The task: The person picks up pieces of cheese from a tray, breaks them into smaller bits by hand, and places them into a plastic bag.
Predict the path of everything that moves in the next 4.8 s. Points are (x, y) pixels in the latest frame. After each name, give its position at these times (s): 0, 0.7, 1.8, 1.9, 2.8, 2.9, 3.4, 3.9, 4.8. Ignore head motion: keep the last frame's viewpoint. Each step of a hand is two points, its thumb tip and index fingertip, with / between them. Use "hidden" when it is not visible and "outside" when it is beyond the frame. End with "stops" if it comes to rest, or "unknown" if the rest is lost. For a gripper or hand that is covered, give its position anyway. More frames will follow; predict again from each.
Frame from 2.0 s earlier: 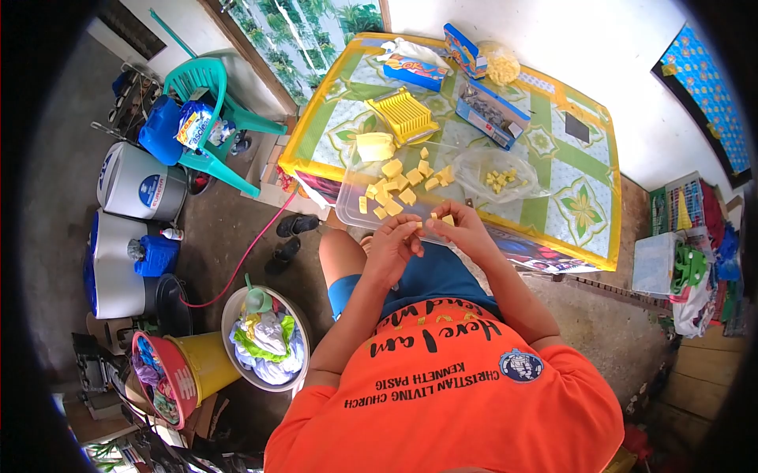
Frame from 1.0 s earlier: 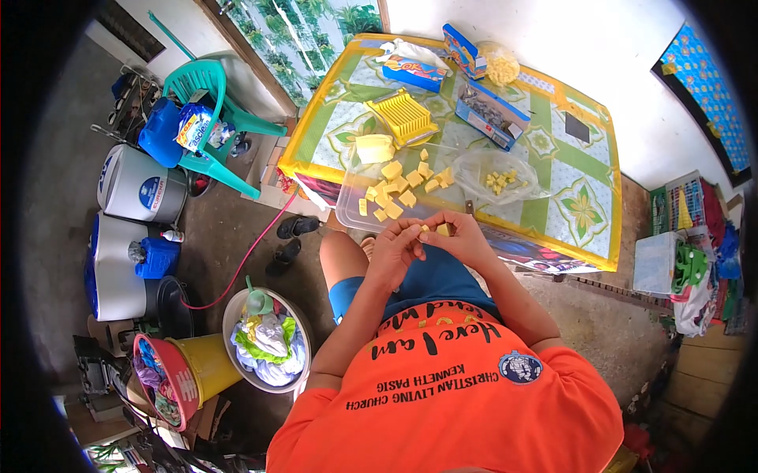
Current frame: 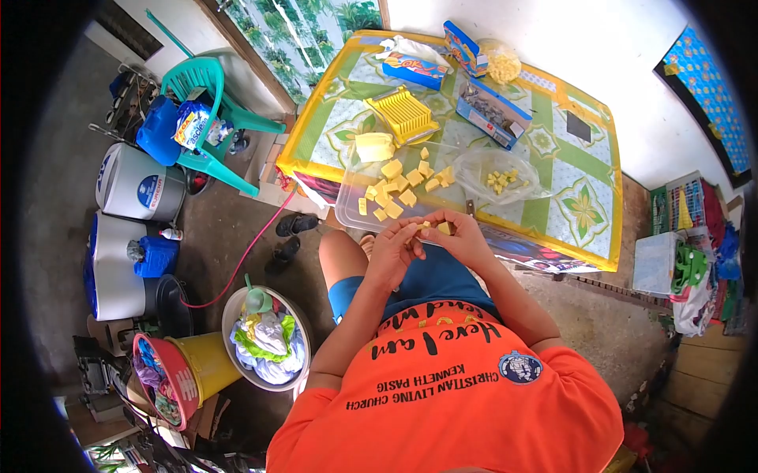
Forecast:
yellow cheese piece: (435, 226) (436, 227) (435, 228) (435, 228) (432, 228) (433, 228) (434, 231) (431, 229) (453, 214)
left hand: (411, 225)/(421, 221) (414, 226)/(428, 220) (421, 229)/(430, 224) (418, 227)/(426, 224) (417, 229)/(423, 225) (418, 230)/(424, 226) (422, 234)/(427, 229) (412, 227)/(422, 227) (450, 203)/(461, 203)
right hand: (427, 232)/(425, 224) (429, 236)/(428, 224) (430, 235)/(431, 224) (428, 236)/(430, 225) (431, 234)/(426, 223) (431, 234)/(427, 223) (432, 236)/(428, 227) (430, 231)/(425, 221) (460, 228)/(464, 219)

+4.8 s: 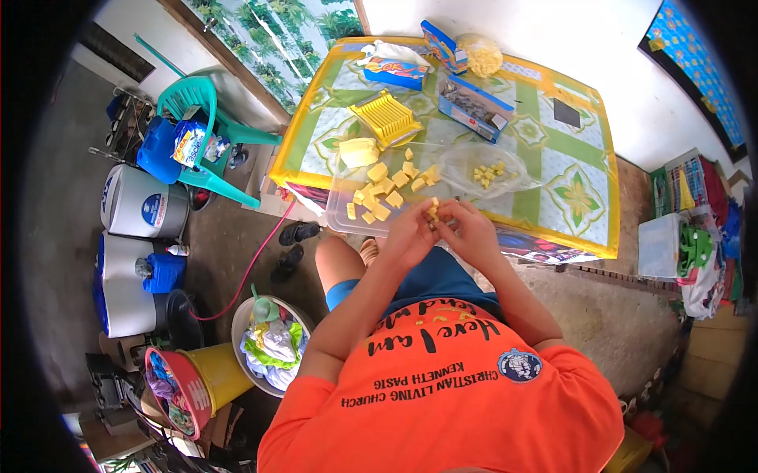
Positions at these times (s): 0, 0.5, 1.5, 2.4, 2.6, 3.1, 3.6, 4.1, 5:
yellow cheese piece: (434, 212) (491, 166) hidden hidden hidden hidden hidden hidden hidden
yellow cheese piece: hidden hidden hidden hidden hidden (454, 183) (422, 202) (420, 208) (420, 209)
left hand: (429, 200)/(441, 199) (490, 156)/(492, 156) (431, 151)/(431, 142) (422, 191)/(430, 189) (420, 195)/(428, 194) (416, 204)/(420, 200) (420, 211)/(419, 201) (416, 217)/(419, 203) (416, 217)/(421, 205)
right hand: (441, 225)/(444, 216) (496, 176)/(496, 169) (449, 204)/(448, 197) (432, 208)/(433, 200) (470, 178)/(471, 170) (464, 181)/(459, 176) (432, 205)/(424, 195) (429, 213)/(422, 198) (429, 214)/(423, 202)

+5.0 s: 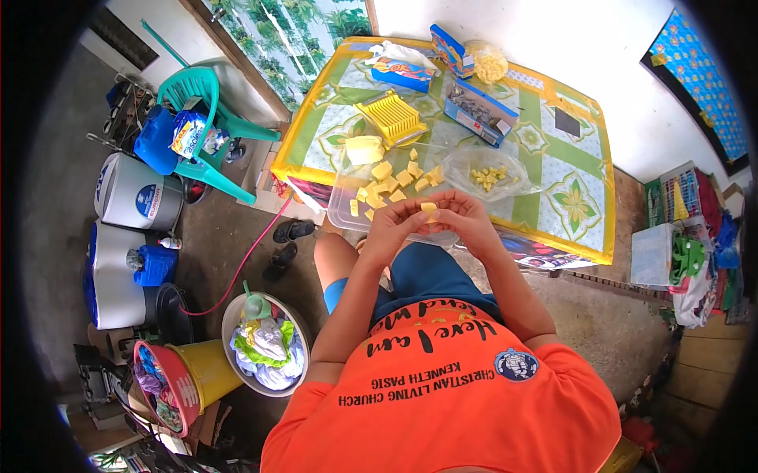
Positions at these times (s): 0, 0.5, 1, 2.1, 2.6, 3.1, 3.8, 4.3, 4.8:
yellow cheese piece: (429, 207) (427, 206) (432, 205) (429, 211) (429, 209) (438, 213) (491, 167) hidden hidden
left hand: (424, 214)/(429, 203) (418, 210)/(426, 204) (408, 204)/(423, 198) (415, 210)/(426, 217) (423, 212)/(426, 201) (436, 222)/(432, 199) (423, 223)/(426, 200) (419, 213)/(423, 203) (414, 210)/(418, 206)
right hand: (437, 212)/(431, 200) (435, 208)/(426, 199) (453, 191)/(441, 189) (436, 208)/(429, 208) (434, 208)/(434, 208) (441, 203)/(439, 204) (491, 167)/(493, 160) (484, 166)/(488, 160) (488, 159)/(491, 157)

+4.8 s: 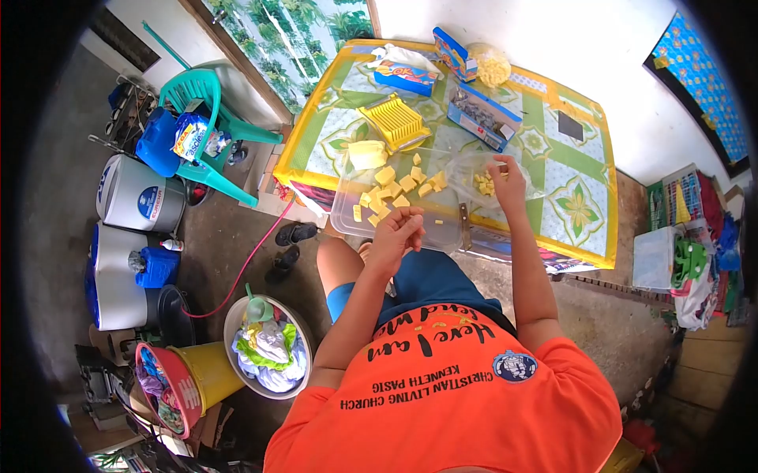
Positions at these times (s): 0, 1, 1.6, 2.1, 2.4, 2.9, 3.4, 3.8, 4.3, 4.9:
yellow cheese piece: hidden hidden (436, 203) (429, 214) (430, 218) (432, 222) (427, 219) stops
right hand: (492, 164)/(495, 162) (485, 193)/(489, 185) (444, 209)/(438, 196) (438, 218)/(429, 207) (437, 221)/(426, 210) (439, 229)/(429, 218) (440, 219)/(427, 213) (438, 217)/(428, 210) stops

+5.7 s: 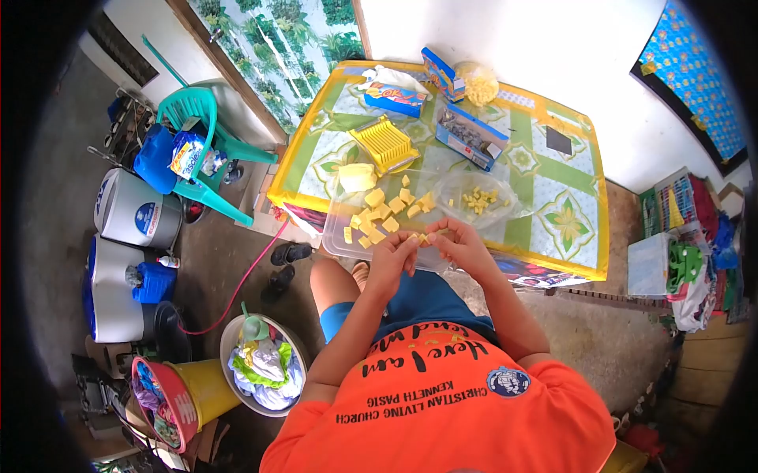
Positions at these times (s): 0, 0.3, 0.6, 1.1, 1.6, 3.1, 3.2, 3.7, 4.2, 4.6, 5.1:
yellow cheese piece: (422, 239) (424, 238) (424, 234) (481, 208) (503, 209) (472, 201) (471, 200) (472, 201) (473, 202) (473, 200) (435, 218)
left hand: (415, 238)/(421, 242) (416, 237)/(420, 242) (415, 234)/(419, 238) (445, 198)/(443, 208) (468, 188)/(466, 184) (467, 197)/(467, 206) (466, 198)/(465, 207) (466, 206)/(469, 203) (464, 208)/(469, 202) (463, 205)/(471, 202) (441, 197)/(446, 200)
right hand: (431, 238)/(430, 233) (435, 237)/(433, 234) (438, 237)/(435, 234) (487, 209)/(483, 205) (509, 208)/(503, 202) (478, 208)/(477, 203) (477, 208)/(477, 203) (478, 209)/(478, 197) (484, 205)/(480, 198) (483, 204)/(482, 197) (487, 195)/(486, 193)

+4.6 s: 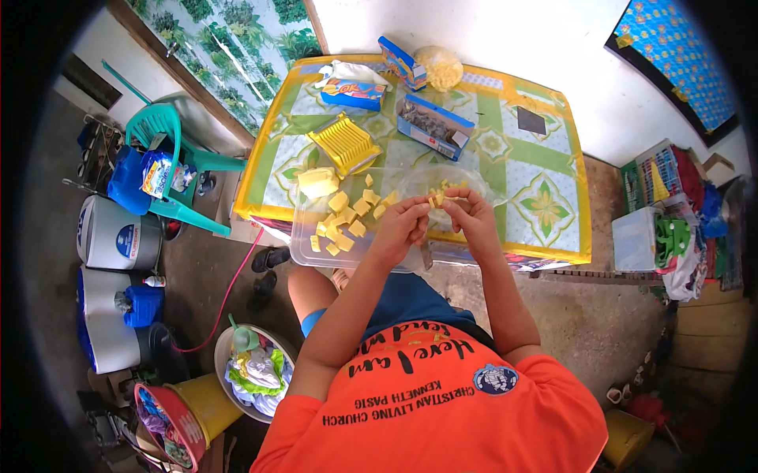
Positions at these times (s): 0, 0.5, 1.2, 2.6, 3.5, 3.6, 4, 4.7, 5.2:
yellow cheese piece: (436, 200) (397, 222) (357, 255) (378, 244) (379, 258) (380, 258) (377, 261) (379, 251) (377, 260)
left hand: (426, 206)/(435, 201) (401, 200)/(407, 202) (362, 233)/(371, 232) (377, 253)/(382, 238) (378, 266)/(385, 267) (380, 266)/(385, 267) (369, 263)/(379, 265) (364, 256)/(380, 262) (370, 262)/(380, 271)
right hand: (447, 203)/(447, 195) (451, 193)/(451, 189) (408, 244)/(409, 242) (386, 248)/(384, 243) (388, 262)/(383, 252) (388, 260)/(383, 253) (383, 275)/(377, 252) (386, 266)/(381, 244) (386, 270)/(378, 251)

